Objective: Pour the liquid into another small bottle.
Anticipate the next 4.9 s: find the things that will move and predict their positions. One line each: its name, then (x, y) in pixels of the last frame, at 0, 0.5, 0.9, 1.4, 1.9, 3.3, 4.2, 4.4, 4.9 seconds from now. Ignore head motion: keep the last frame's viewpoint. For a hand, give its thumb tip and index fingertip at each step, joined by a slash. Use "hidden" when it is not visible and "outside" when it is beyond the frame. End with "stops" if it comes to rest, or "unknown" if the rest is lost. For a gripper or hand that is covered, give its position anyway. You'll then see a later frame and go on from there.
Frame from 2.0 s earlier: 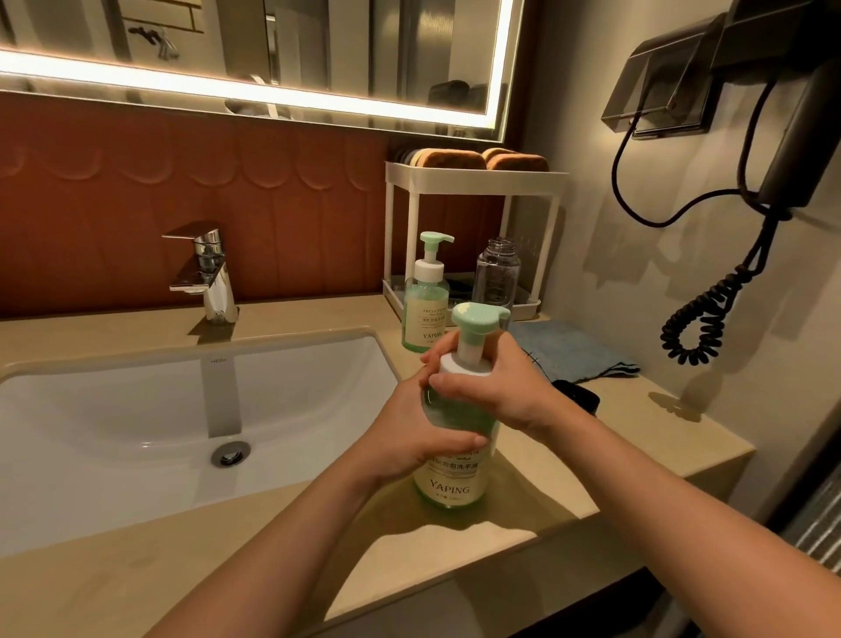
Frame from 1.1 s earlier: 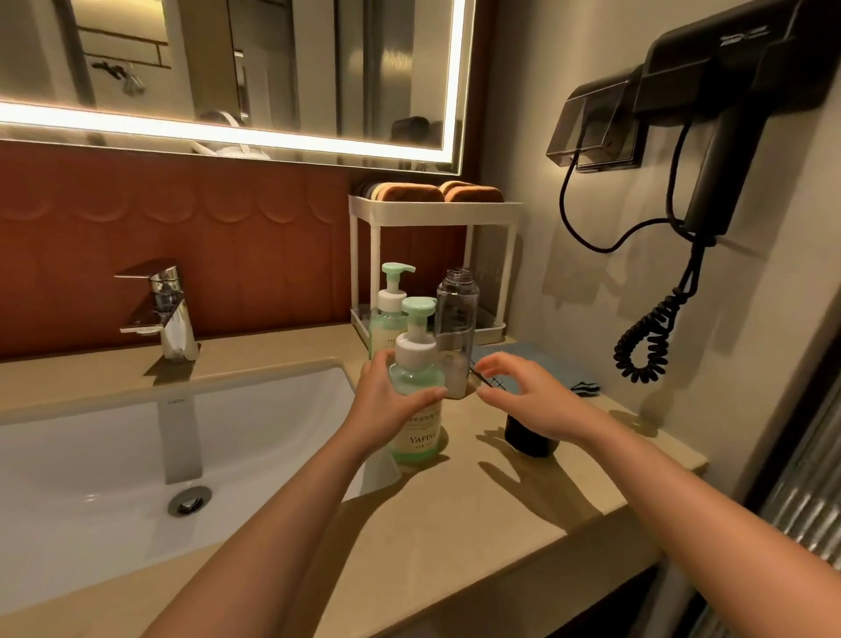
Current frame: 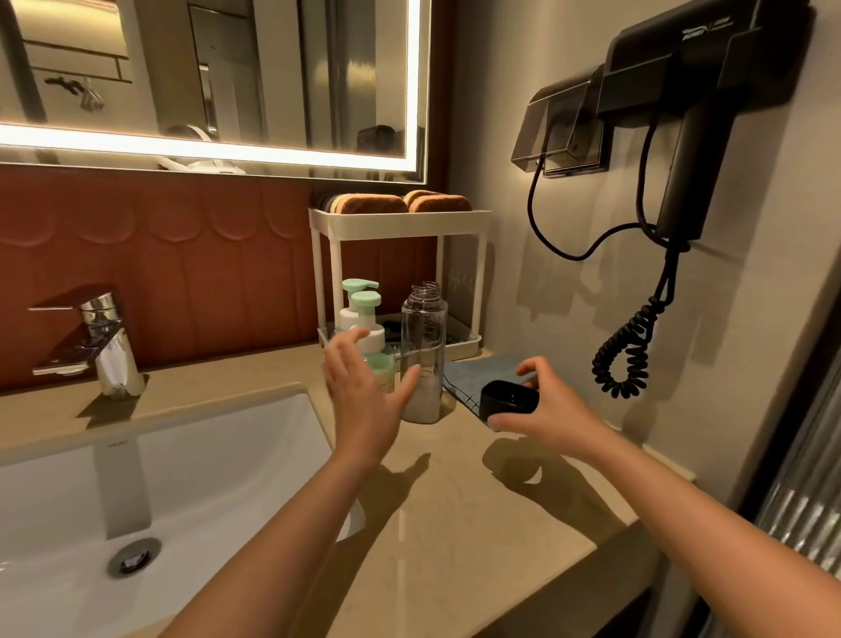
clear gray bottle: (423, 353) (423, 353) (444, 368) (413, 446) (403, 472) stops
black bottle cap: (507, 403) (524, 348) (534, 350) (512, 351) (413, 340) (390, 367) (394, 369) stops
left hand: (415, 363)/(364, 327) (455, 319)/(389, 284) (470, 332)/(430, 310) (456, 396)/(405, 343) (444, 428)/(404, 366) stops
right hand: (483, 419)/(509, 372) (499, 367)/(528, 328) (509, 377)/(538, 332) (486, 357)/(499, 310) (409, 343)/(396, 285) (375, 350)/(356, 324) (387, 359)/(364, 329) (353, 356)/(396, 337) (376, 361)/(353, 336)

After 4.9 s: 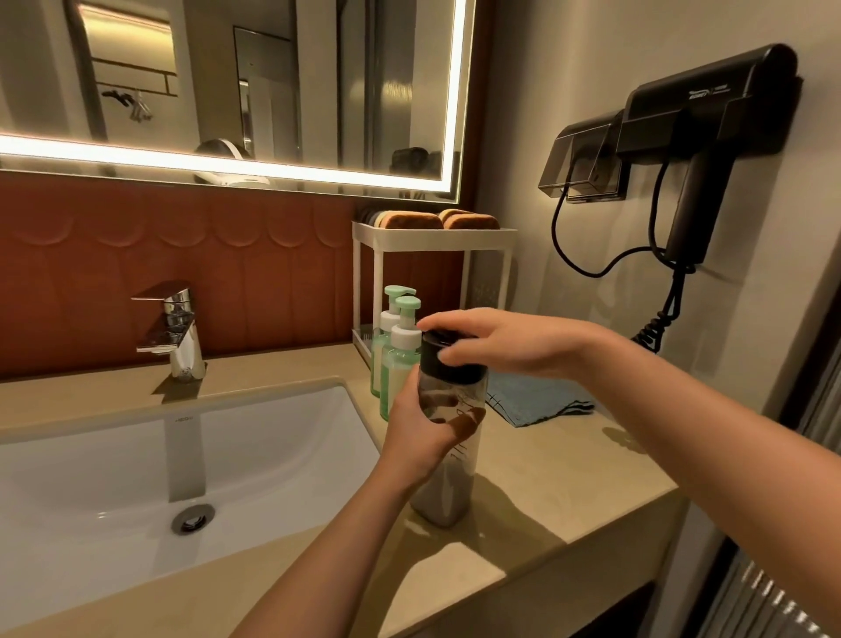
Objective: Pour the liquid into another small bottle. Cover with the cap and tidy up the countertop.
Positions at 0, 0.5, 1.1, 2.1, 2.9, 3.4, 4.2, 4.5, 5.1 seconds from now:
clear gray bottle: (448, 441) (448, 443) (444, 446) (454, 375) (454, 363) (454, 363) hidden hidden hidden
black bottle cap: (452, 355) (445, 348) (443, 351) (461, 309) (458, 303) (458, 303) hidden hidden hidden
left hand: (480, 409)/(452, 357) (481, 412)/(457, 360) (471, 420)/(451, 367) (450, 389)/(437, 379) (437, 400)/(432, 397) (256, 497)/(258, 479) outside unknown
right hand: (430, 350)/(408, 330) (401, 344)/(426, 336) (405, 366)/(415, 333) (441, 324)/(465, 285) (456, 334)/(463, 332) (302, 449)/(301, 447) outside outside outside

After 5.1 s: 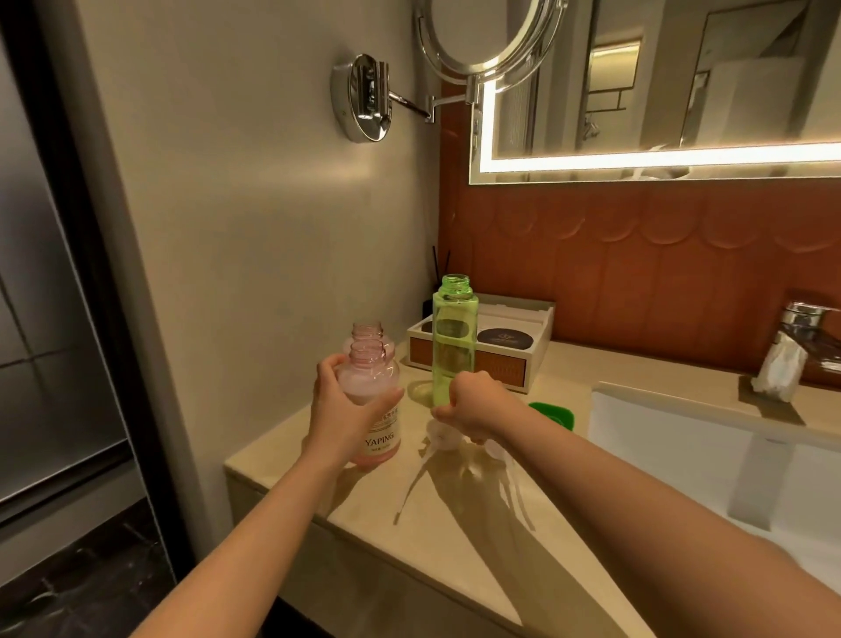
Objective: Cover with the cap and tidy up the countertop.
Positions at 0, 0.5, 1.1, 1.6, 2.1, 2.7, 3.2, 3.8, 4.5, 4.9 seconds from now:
pink soap bottle: (372, 408) (368, 415) (375, 442) (378, 440) (378, 445) (382, 445) (382, 446) (383, 446) stops
pink and white pump head: (443, 433) (439, 423) (479, 299) (428, 279) (372, 371) (378, 367) (380, 368) (380, 372) stops
left hand: (399, 392)/(348, 354) (392, 398)/(363, 362) (403, 434)/(377, 384) (404, 435)/(379, 382) (395, 435)/(380, 384) (401, 438)/(381, 378) (402, 437)/(386, 391) (406, 434)/(384, 379) (406, 438)/(386, 383) (404, 443)/(405, 393)
right hand: (428, 409)/(447, 413) (413, 421)/(437, 417) (478, 280)/(479, 301) (420, 267)/(418, 279) (366, 380)/(355, 361) (335, 362)/(343, 351) (335, 375)/(358, 361) (354, 370)/(358, 358) (353, 380)/(369, 355) (348, 399)/(346, 383)

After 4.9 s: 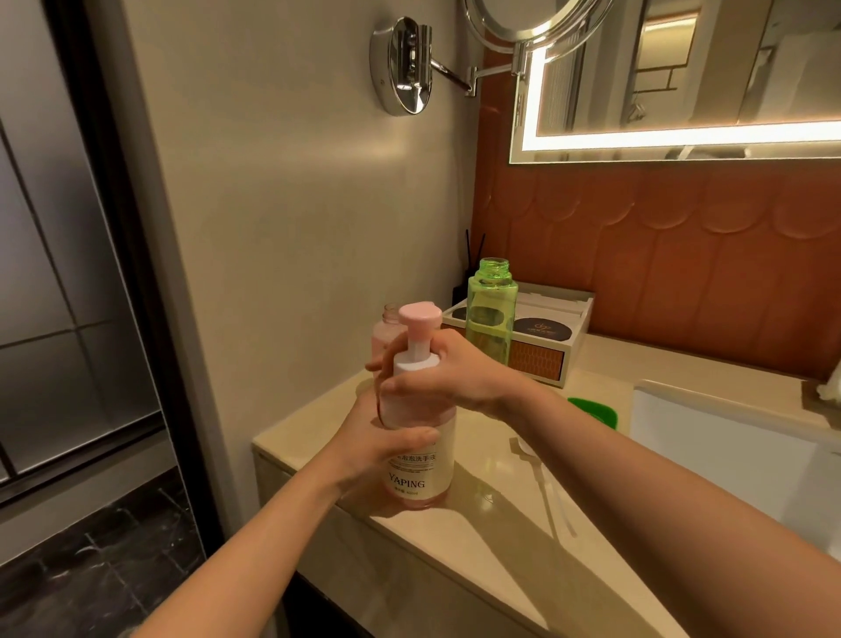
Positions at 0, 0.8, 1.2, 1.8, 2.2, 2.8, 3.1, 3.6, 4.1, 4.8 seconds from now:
pink soap bottle: (418, 442) (405, 436) (365, 411) (339, 376) (339, 368) stops
pink soap bottle: (386, 335) (386, 335) (386, 335) (386, 335) (386, 335) (415, 348) (420, 343) (420, 344) (437, 372) (432, 393)
pink and white pump head: (417, 360) (404, 350) (361, 343) (335, 317) stops
pink and white pump head: (530, 446) (530, 446) (530, 446) (530, 446) (520, 424) (534, 370) (561, 291) (569, 280) (578, 243) (453, 287)
left hand: (438, 433)/(438, 381) (439, 424)/(411, 363) (396, 406)/(356, 358) (358, 357)/(307, 338) (388, 363)/(344, 339) (439, 332)/(376, 301) (438, 330)/(376, 297) (435, 334)/(386, 301) (447, 372)/(411, 327) (454, 384)/(418, 346)
right hand: (380, 384)/(378, 367) (366, 350)/(381, 353) (374, 361)/(382, 330) (487, 389)/(499, 376) (495, 411)/(513, 396) (487, 358)/(508, 367) (507, 289)/(504, 303) (521, 279)/(523, 281) (550, 240)/(547, 257) (420, 291)/(423, 291)

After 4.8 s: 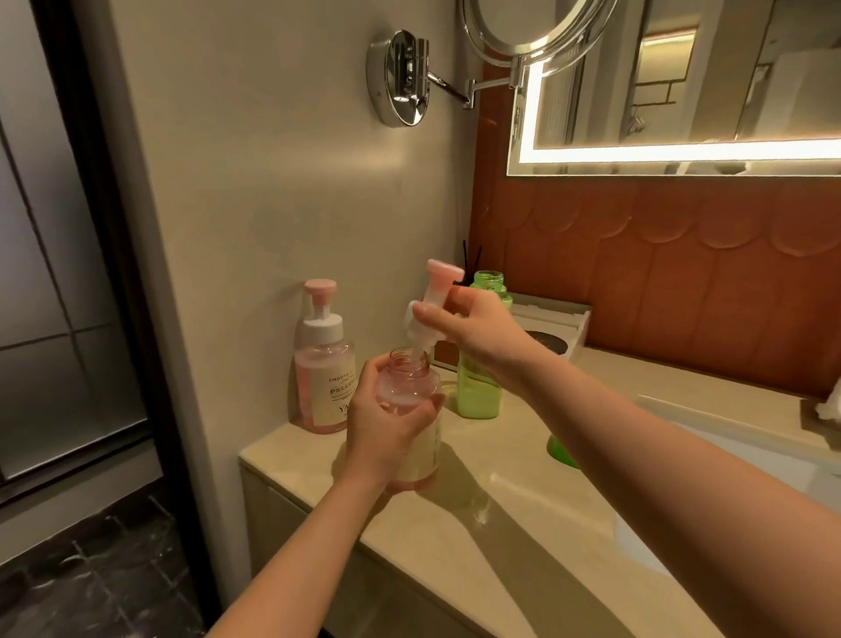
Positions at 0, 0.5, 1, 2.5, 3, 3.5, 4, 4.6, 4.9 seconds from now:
pink and white pump head: (428, 316) (409, 333) (402, 358) (408, 358) (409, 357) (410, 359) (411, 360) (411, 359) (412, 342)
left hand: (445, 400)/(409, 360) (438, 405)/(406, 362) (434, 404)/(408, 365) (428, 409)/(410, 365) (433, 411)/(422, 365) (431, 421)/(423, 372) (432, 423)/(428, 378) (439, 414)/(418, 369) (436, 387)/(412, 351)
right hand: (412, 305)/(415, 304) (395, 329)/(387, 314) (386, 358)/(382, 345) (378, 362)/(399, 338) (385, 364)/(376, 348) (376, 376)/(376, 358) (377, 373)/(383, 357) (371, 356)/(391, 354) (373, 334)/(399, 334)

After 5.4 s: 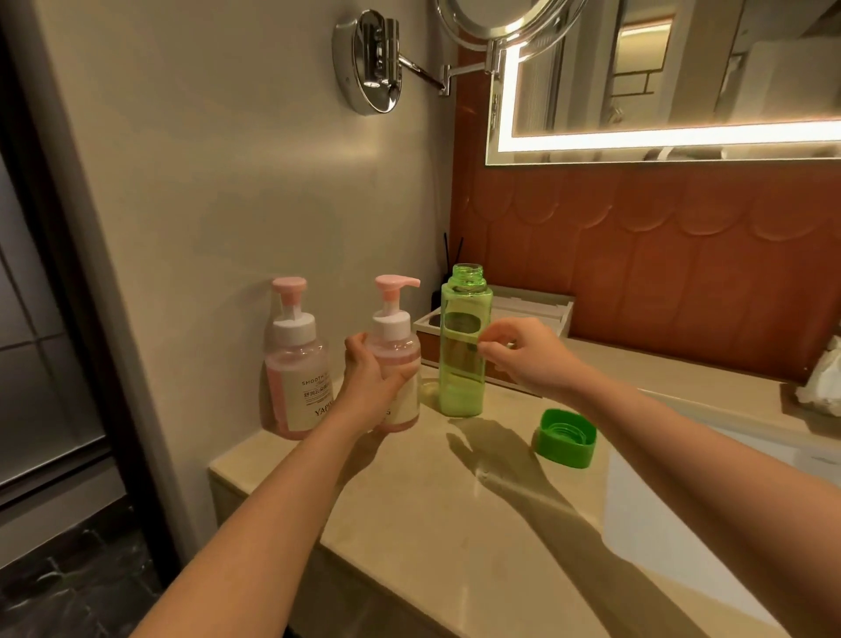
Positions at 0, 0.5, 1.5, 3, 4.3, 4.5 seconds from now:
translucent green bottle: (464, 342) (464, 342) (470, 345) (518, 425) (528, 429) (525, 429)
green bottle cap: (565, 438) (576, 442) (596, 394) (572, 318) (587, 316) (590, 318)
left hand: (413, 364)/(370, 333) (430, 360)/(373, 320) (502, 304)/(460, 290) (554, 386)/(518, 347) (574, 414)/(522, 363) (569, 420)/(513, 360)
right hand: (476, 341)/(470, 342) (535, 418)/(538, 378) (556, 414)/(562, 373) (491, 323)/(481, 272) (511, 325)/(478, 281) (518, 328)/(481, 283)

